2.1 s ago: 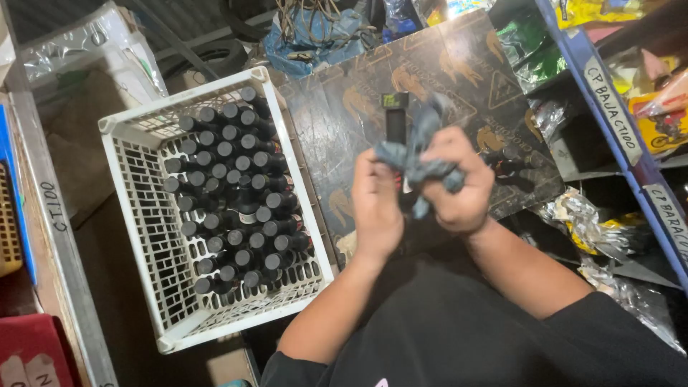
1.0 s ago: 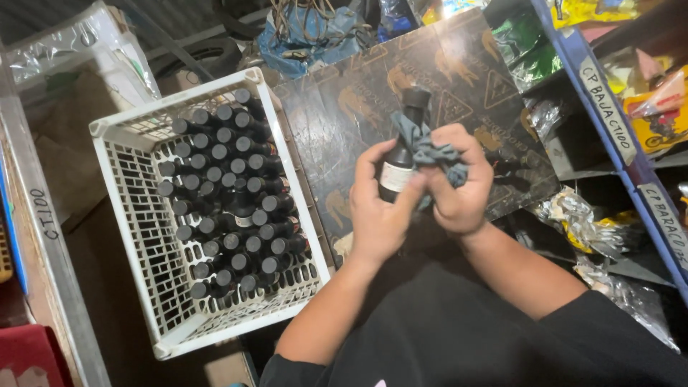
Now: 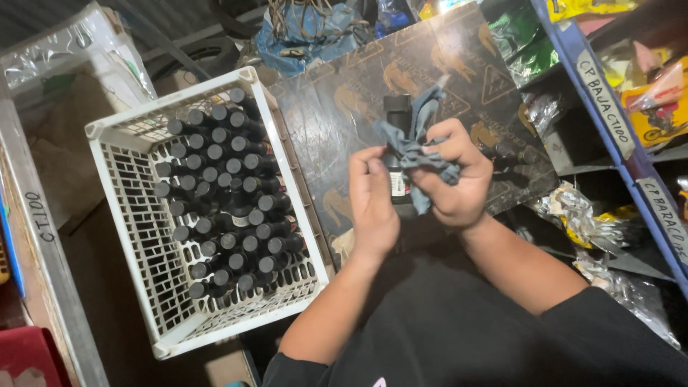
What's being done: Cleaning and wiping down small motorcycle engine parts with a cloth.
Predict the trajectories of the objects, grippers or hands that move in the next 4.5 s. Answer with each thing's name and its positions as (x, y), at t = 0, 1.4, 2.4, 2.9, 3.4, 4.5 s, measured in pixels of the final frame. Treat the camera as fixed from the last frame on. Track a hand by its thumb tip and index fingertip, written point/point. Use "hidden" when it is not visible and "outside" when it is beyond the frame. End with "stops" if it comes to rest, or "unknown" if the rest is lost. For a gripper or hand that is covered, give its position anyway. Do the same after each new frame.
small dark bottle with black cap and label: (399, 151) (382, 161) (381, 158) (383, 148) (378, 150) (390, 150)
blue-grey cloth: (421, 151) (414, 168) (414, 177) (409, 161) (405, 184) (416, 168)
left hand: (372, 163)/(385, 150) (399, 182)/(388, 158) (400, 173)/(377, 157) (391, 167)/(386, 143) (352, 168)/(368, 143) (393, 167)/(384, 141)
right hand: (409, 169)/(417, 160) (405, 180)/(411, 167) (404, 188)/(408, 174) (400, 174)/(406, 165) (391, 208)/(399, 189) (400, 190)/(413, 187)

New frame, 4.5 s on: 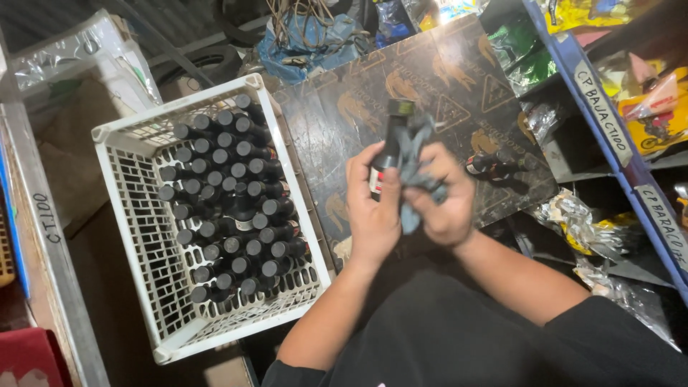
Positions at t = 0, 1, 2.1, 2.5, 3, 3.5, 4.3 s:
small dark bottle with black cap and label: (390, 153) (397, 154) (405, 175) (402, 176) (406, 175) (403, 179) (410, 188)
blue-grey cloth: (416, 170) (417, 176) (430, 151) (441, 132) (425, 155) (433, 141) (440, 150)
left hand: (394, 169)/(385, 144) (374, 169)/(386, 151) (386, 177)/(398, 164) (424, 198)/(392, 164) (382, 167)/(400, 155) (421, 197)/(397, 162) (392, 184)/(410, 166)
right hand: (401, 192)/(413, 189) (405, 190)/(414, 186) (415, 157)/(417, 145) (434, 146)/(450, 129) (416, 177)/(423, 157) (427, 151)/(434, 139) (429, 170)/(433, 151)

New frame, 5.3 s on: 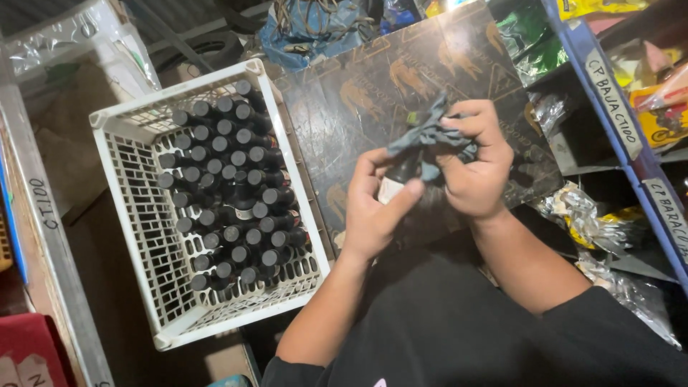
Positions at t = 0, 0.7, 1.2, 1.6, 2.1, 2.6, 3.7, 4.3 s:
small dark bottle with black cap and label: (400, 174) (406, 168) (403, 149) (404, 157) (397, 152) (391, 154) (391, 171) (413, 171)
blue-grey cloth: (434, 138) (428, 127) (414, 155) (420, 130) (445, 128) (405, 170) (420, 141) (427, 136)
left hand: (424, 187)/(399, 152) (388, 159)/(403, 149) (373, 140)/(388, 129) (394, 144)/(401, 124) (387, 144)/(404, 135) (378, 136)/(402, 150) (375, 167)/(396, 143) (407, 175)/(412, 142)
right hand: (429, 139)/(439, 129) (421, 138)/(434, 132) (398, 178)/(412, 166) (418, 143)/(418, 139) (440, 145)/(450, 132) (409, 190)/(405, 183) (420, 150)/(424, 130) (426, 147)/(433, 137)

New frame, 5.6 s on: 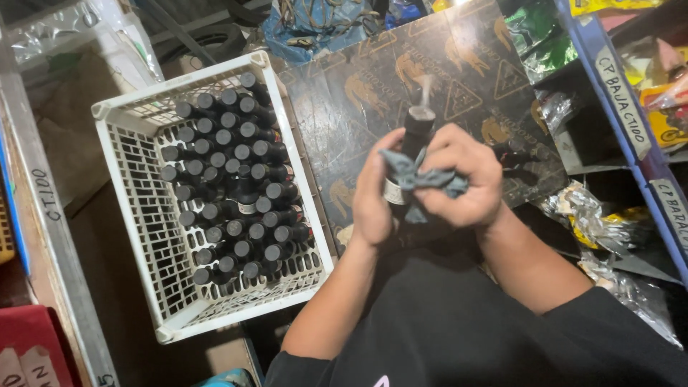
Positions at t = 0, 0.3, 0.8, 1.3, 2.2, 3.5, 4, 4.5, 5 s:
small dark bottle with black cap and label: (407, 159) (418, 155) (414, 176) (408, 174) (408, 185) (405, 160) (408, 148) (377, 141) (348, 167)
blue-grey cloth: (419, 178) (431, 152) (438, 148) (416, 172) (440, 148) (414, 163) (411, 157) (388, 165) (361, 212)
left hand: (382, 156)/(407, 131) (414, 168)/(424, 141) (409, 180)/(406, 144) (399, 170)/(407, 146) (383, 171)/(420, 147) (406, 177)/(398, 121) (393, 160)/(397, 116) (358, 166)/(363, 132) (327, 196)/(328, 170)
right hand: (411, 189)/(418, 176) (429, 159)/(439, 145) (430, 149)/(448, 136) (422, 179)/(421, 166) (442, 160)/(451, 140) (410, 172)/(416, 159) (409, 173)/(416, 156) (384, 188)/(393, 172) (339, 184)/(356, 183)

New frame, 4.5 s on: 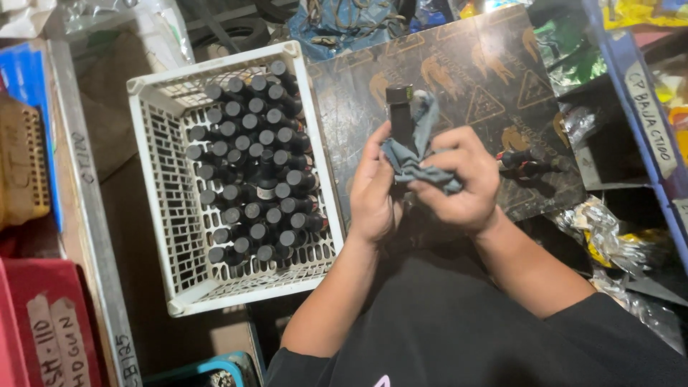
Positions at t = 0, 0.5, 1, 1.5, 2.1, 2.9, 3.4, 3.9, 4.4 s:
small dark bottle with black cap and label: (401, 138) (370, 161) (284, 207) (232, 254) (220, 279) (223, 275) (253, 264) stops
small dark bottle with black cap and label: hidden hidden (346, 285) hidden hidden hidden hidden hidden (406, 163)
blue-grey cloth: (417, 159) (385, 203) (291, 249) (240, 312) (245, 317) (249, 309) (267, 251) (405, 162) (438, 170)
left hand: (385, 158)/(392, 125) (353, 184)/(356, 159) (262, 242)/(248, 227) (210, 293)/(192, 284) (168, 336)/(170, 303) (160, 335)/(170, 298) (245, 262)/(226, 246) (375, 166)/(361, 150) (401, 147)/(393, 140)
right hand: (410, 182)/(420, 167) (366, 174)/(382, 174) (258, 244)/(247, 196) (195, 304)/(184, 286) (201, 314)/(172, 302) (206, 312)/(185, 297) (254, 260)/(240, 247) (379, 156)/(372, 136) (405, 170)/(413, 150)

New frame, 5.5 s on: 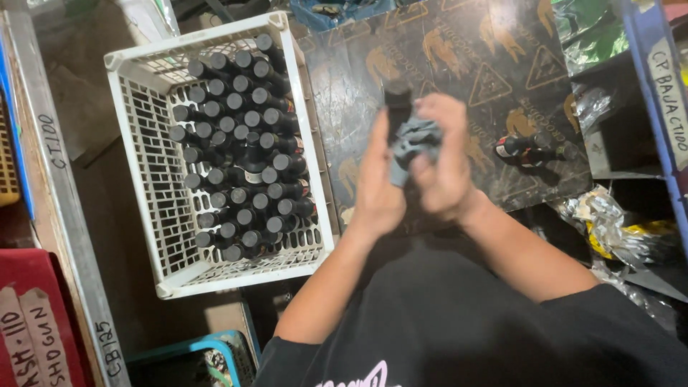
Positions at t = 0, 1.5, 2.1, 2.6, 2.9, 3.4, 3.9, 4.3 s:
small dark bottle with black cap and label: (399, 124) (407, 113) (408, 121) (409, 118) (416, 132) (403, 126) (386, 122) (394, 116)
blue-grey cloth: (415, 145) (425, 138) (417, 135) (417, 129) (425, 126) (426, 119) (408, 169) (414, 154)
left hand: (421, 143)/(412, 92) (378, 123)/(405, 71) (379, 137)/(406, 98) (382, 133)/(399, 89) (394, 140)/(415, 106) (407, 144)/(400, 121) (364, 138)/(388, 104) (378, 136)/(373, 97)
right hand: (416, 157)/(417, 105) (408, 155)/(419, 126) (421, 155)/(430, 133) (408, 168)/(419, 149) (414, 145)/(430, 119) (410, 145)/(424, 97) (391, 191)/(407, 149) (394, 160)/(415, 137)

